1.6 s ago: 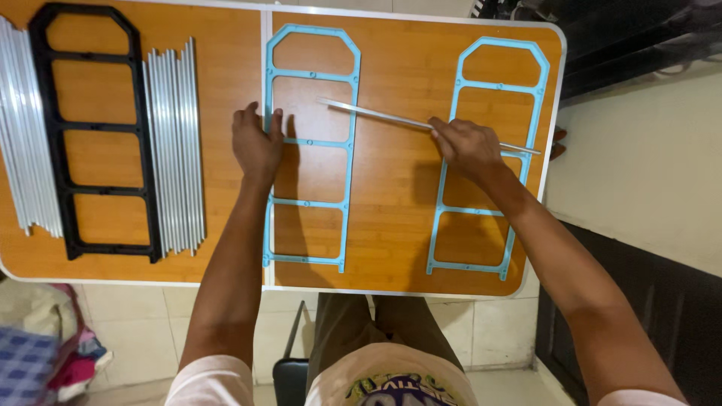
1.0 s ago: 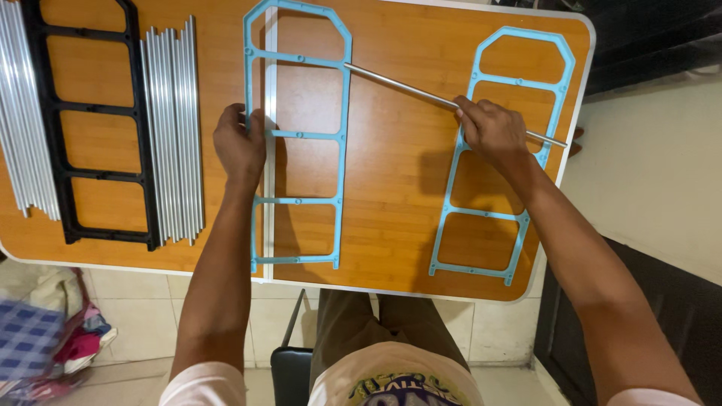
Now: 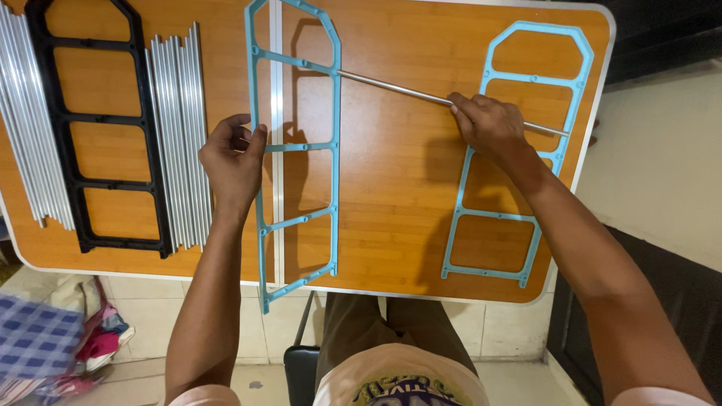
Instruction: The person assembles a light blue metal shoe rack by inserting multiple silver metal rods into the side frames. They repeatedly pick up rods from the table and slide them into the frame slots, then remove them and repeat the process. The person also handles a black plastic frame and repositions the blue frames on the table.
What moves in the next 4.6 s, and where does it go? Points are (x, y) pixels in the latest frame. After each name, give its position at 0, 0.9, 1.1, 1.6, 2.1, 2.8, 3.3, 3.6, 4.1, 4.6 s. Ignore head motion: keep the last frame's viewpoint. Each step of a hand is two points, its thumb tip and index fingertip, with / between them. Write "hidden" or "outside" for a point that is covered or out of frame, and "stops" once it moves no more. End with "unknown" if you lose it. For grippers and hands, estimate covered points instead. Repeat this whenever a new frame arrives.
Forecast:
light blue side frame: (298, 147) (312, 151) (314, 156) (320, 162) (321, 160) (318, 158) (316, 157) (310, 161) (326, 168) (326, 168)
silver metal rod: (453, 104) (459, 96) (457, 93) (451, 95) (445, 90) (442, 88) (441, 84) (440, 85) (447, 89) (457, 92)
left hand: (261, 127)/(254, 119) (343, 92)/(331, 78) (338, 86)/(335, 80) (334, 88)/(333, 82) (330, 86)/(329, 76) (328, 79)/(329, 78) (327, 83)/(325, 79) (329, 87)/(318, 66) (250, 86)/(245, 69) (516, 100)/(512, 84)
right hand: (454, 107)/(453, 98) (460, 99)/(456, 89) (459, 97)/(455, 87) (453, 97)/(448, 87) (445, 91)/(441, 82) (438, 89)/(439, 85) (437, 88)/(435, 78) (467, 101)/(474, 83) (557, 156)/(571, 143) (564, 144)/(579, 136)

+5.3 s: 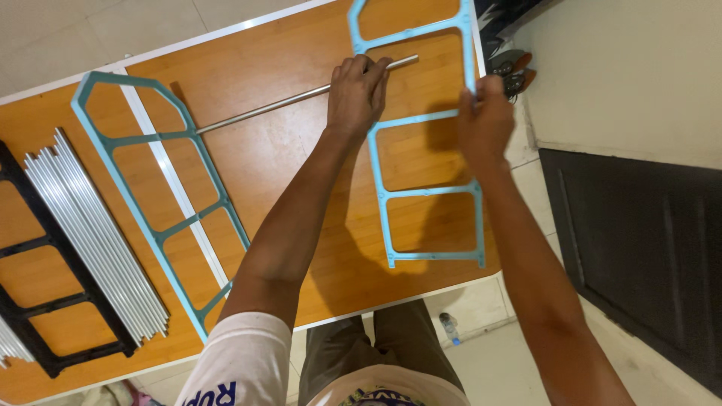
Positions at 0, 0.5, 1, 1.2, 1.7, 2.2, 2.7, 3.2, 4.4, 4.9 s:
light blue side frame: (421, 118) (455, 131) (454, 130) (449, 134) (463, 133) (459, 140) (459, 140) (459, 140) (445, 148) (446, 140)
silver metal rod: (309, 94) (303, 99) (301, 99) (303, 100) (304, 101) (302, 99) (301, 101) (301, 100) (297, 102) (287, 97)
left hand: (386, 73)/(389, 60) (388, 74)/(388, 65) (382, 76)/(381, 67) (382, 77)/(381, 67) (384, 78)/(383, 68) (383, 77)/(382, 69) (383, 77)/(381, 71) (383, 77)/(381, 70) (382, 77)/(382, 71) (380, 73)/(370, 43)
right hand: (465, 88)/(475, 89) (495, 109)/(505, 94) (472, 117)/(497, 80) (497, 102)/(489, 87) (416, 88)/(426, 59) (414, 91)/(413, 67) (416, 90)/(411, 67) (415, 91)/(411, 67) (407, 92)/(405, 82) (412, 82)/(414, 62)

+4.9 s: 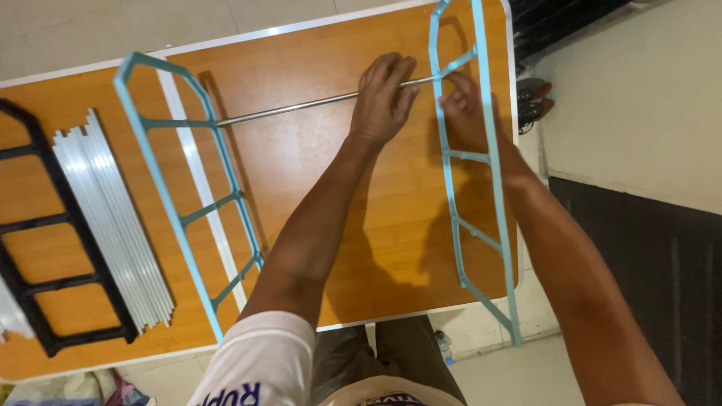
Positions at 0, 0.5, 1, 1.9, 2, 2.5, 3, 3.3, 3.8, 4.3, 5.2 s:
light blue side frame: (210, 209) (210, 209) (226, 206) (197, 330) stops
light blue side frame: (468, 156) (465, 158) (463, 166) (455, 185) stops
silver metal rod: (325, 100) (310, 121) (318, 121) (302, 140) stops
silver metal rod: (133, 210) (133, 210) (133, 210) (133, 210) (133, 210) (133, 210) (162, 217) (168, 215) (103, 227) (233, 233) (336, 146)
left hand: (418, 86)/(412, 58) (123, 137)/(71, 108) (201, 170)/(185, 148) (175, 268)/(170, 253) (182, 286)/(176, 272) (169, 314)/(149, 308) (188, 290)/(182, 287) (188, 289)/(184, 288) (115, 318)/(115, 315) (152, 281)/(139, 282) (161, 152)/(159, 137)
right hand: (444, 97)/(448, 79) (514, 70)/(482, 74) (481, 99)/(479, 77) (335, 216)/(338, 196) (293, 231)/(291, 212) (110, 250)/(95, 241) (165, 208)/(167, 203) (166, 207)/(171, 203) (107, 231)/(98, 231) (204, 263)/(197, 250) (291, 160)/(288, 148)

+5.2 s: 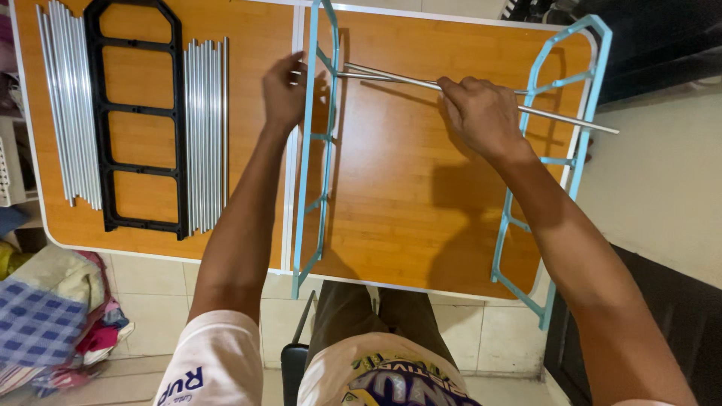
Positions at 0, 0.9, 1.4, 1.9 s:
silver metal rod: (479, 97) (457, 88) (450, 81) (454, 83)
left hand: (303, 64)/(302, 51) (327, 68)/(331, 78) (327, 76)/(327, 81) (319, 71)/(317, 58)
right hand: (441, 96)/(441, 85) (422, 88)/(419, 78) (420, 84)/(417, 77) (423, 86)/(422, 62)

